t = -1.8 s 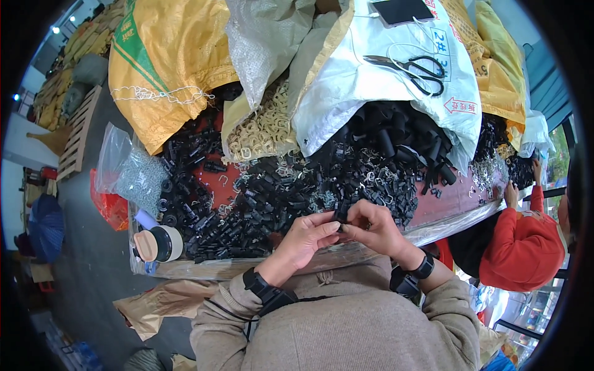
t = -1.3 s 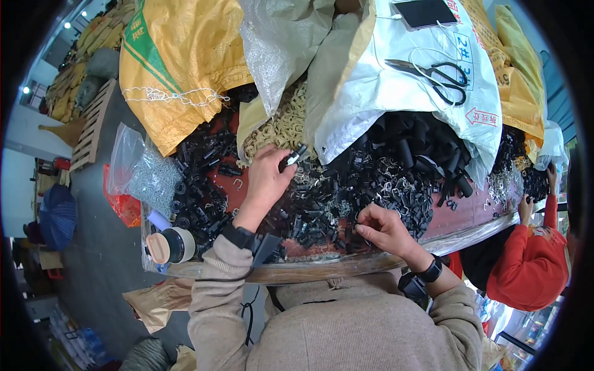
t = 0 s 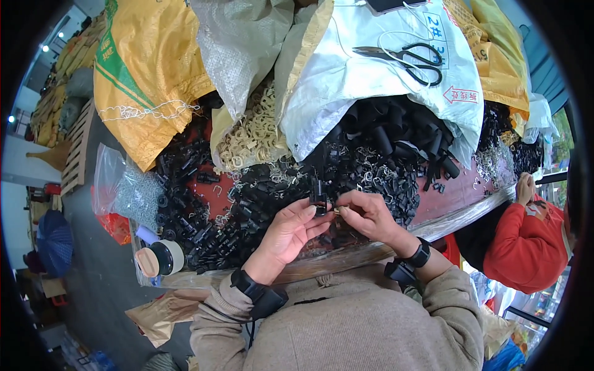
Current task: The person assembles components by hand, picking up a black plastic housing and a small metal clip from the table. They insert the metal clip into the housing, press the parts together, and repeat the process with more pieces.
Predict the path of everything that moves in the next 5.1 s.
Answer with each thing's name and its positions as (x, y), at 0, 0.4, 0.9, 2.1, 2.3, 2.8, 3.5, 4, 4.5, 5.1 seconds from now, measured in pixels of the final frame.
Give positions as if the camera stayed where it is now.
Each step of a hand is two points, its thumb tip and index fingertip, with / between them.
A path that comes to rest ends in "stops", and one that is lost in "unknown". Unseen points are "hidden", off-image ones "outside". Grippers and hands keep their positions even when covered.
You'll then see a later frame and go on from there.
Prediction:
black plastic inner housing: (317, 197) (333, 217) (335, 213) (324, 207) (328, 208) (343, 210) (343, 225) (333, 208) (331, 219) (345, 223)
beige plastic clip: (336, 211) (337, 225) (334, 220) (323, 215) (327, 216) (341, 217) (341, 220) (330, 211) (329, 218) (342, 223)
black cylindrical sleeve: hidden hidden hidden hidden hidden hidden hidden hidden (431, 180) (359, 218)
small black plastic button: hidden hidden hidden hidden (377, 188) (356, 207) (348, 224) hidden hidden hidden
left hand: (312, 209)/(321, 200) (324, 227)/(329, 217) (327, 222)/(332, 216) (319, 215)/(322, 211) (324, 218)/(327, 212) (337, 219)/(338, 211) (340, 220)/(348, 220) (329, 209)/(334, 206) (330, 219)/(336, 206) (346, 225)/(346, 218)
right hand: (341, 212)/(343, 205) (342, 224)/(342, 223) (338, 217)/(346, 215) (381, 182)/(383, 179) (380, 186)/(375, 187) (363, 206)/(354, 196) (346, 231)/(344, 207) (385, 149)/(392, 130) (438, 170)/(422, 156) (358, 214)/(353, 207)

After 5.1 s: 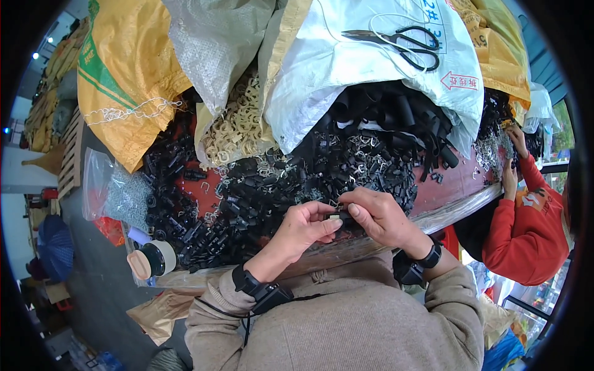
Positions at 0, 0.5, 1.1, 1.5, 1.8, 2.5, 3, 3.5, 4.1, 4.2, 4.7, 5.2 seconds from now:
black cylindrical sleeve: (351, 214) (353, 232) (436, 252) (437, 267) hidden hidden hidden hidden hidden hidden hidden hidden
black plastic inner housing: hidden hidden hidden hidden hidden (281, 235) (299, 230) (314, 232) (320, 227) (319, 226) (328, 213) (336, 225)
left hand: (338, 220)/(338, 213) (338, 218)/(338, 206) (234, 187)/(224, 172) (196, 184)/(188, 167) (192, 182)/(186, 167) (278, 233)/(291, 223) (303, 243)/(310, 225) (331, 240)/(327, 233) (334, 227)/(332, 223) (334, 225)/(330, 223) (326, 220)/(334, 207) (331, 233)/(339, 217)
right hand: (349, 210)/(344, 202) (349, 247)/(333, 215) (437, 254)/(431, 233) (440, 256)/(437, 256) (430, 261)/(432, 261) (354, 239)/(352, 236) (361, 231)/(356, 225) (348, 233)/(348, 228) (341, 225)/(336, 229) (341, 224)/(335, 228) (342, 225)/(344, 222) (342, 238)/(346, 236)

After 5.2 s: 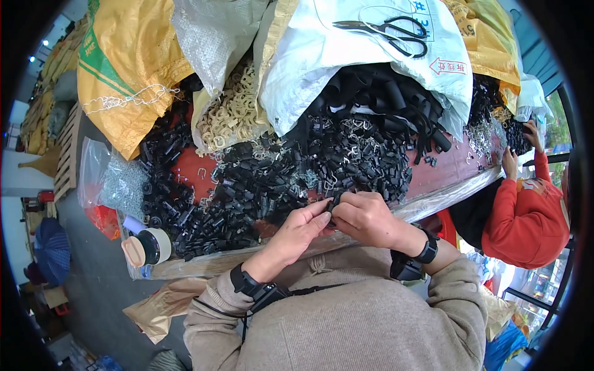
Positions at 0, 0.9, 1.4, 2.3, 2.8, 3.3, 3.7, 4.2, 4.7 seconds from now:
black plastic inner housing: (332, 206) (333, 194) (336, 187) (334, 193) (337, 197) (337, 200) (263, 171) (230, 143) (243, 157)
U-shaped metal clip: hidden (379, 169) (348, 181) (339, 200) (336, 208) hidden hidden hidden hidden
left hand: (328, 213)/(335, 199) (327, 202)/(335, 194) (326, 194)/(336, 183) (324, 200)/(337, 194) unknown
right hand: (339, 218)/(342, 216) (376, 173)/(378, 179) (349, 181)/(352, 191) (346, 197)/(350, 202) (344, 208)/(349, 205) (341, 214)/(347, 206) (333, 211)/(332, 193) (331, 209)/(332, 202) (333, 201)/(334, 196)

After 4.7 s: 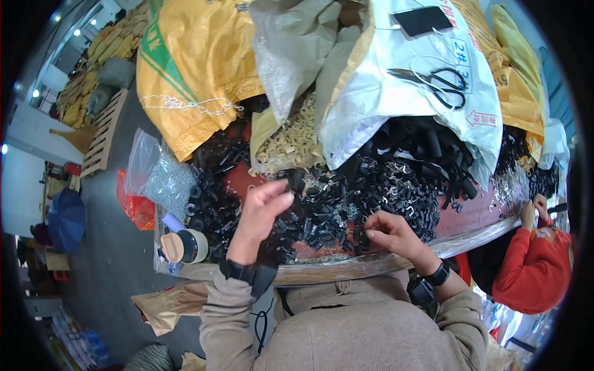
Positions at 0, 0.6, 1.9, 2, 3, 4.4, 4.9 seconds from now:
black plastic inner housing: (296, 183) (361, 231) (372, 228) (370, 228) (371, 219) (384, 241) (376, 222)
left hand: (292, 199)/(296, 183) (354, 245)/(362, 223) (365, 233)/(370, 232) (364, 233)/(369, 233) (366, 228)/(369, 223) (377, 237)/(383, 232) (372, 217)/(375, 222)
right hand: (368, 234)/(369, 229) (374, 230)/(372, 224) (383, 233)/(386, 230) (383, 236)/(387, 230) (403, 214)/(404, 214) (382, 253)/(389, 233) (467, 194)/(477, 184)

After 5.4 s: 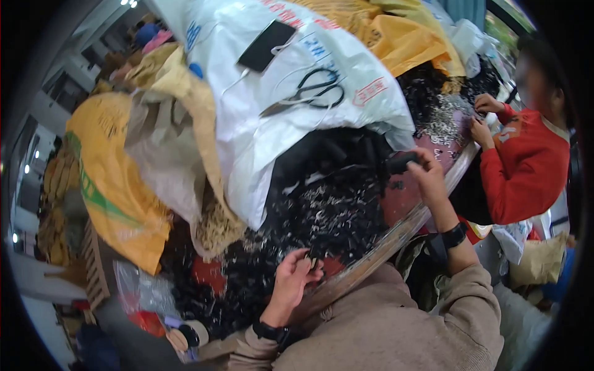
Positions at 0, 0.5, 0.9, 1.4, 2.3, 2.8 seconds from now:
black cylindrical sleeve: (402, 162) (333, 245) (333, 254) (332, 255) (423, 234) hidden
left hand: (305, 259)/(311, 252) (305, 254)/(310, 246) (313, 258)/(315, 251) (324, 261)/(316, 241) (260, 270)/(253, 256) (213, 265)/(207, 260)
right hand: (410, 164)/(410, 153) (331, 256)/(323, 236) (333, 265)/(323, 245) (330, 270)/(321, 245) (418, 239)/(419, 227) (410, 258)/(407, 248)

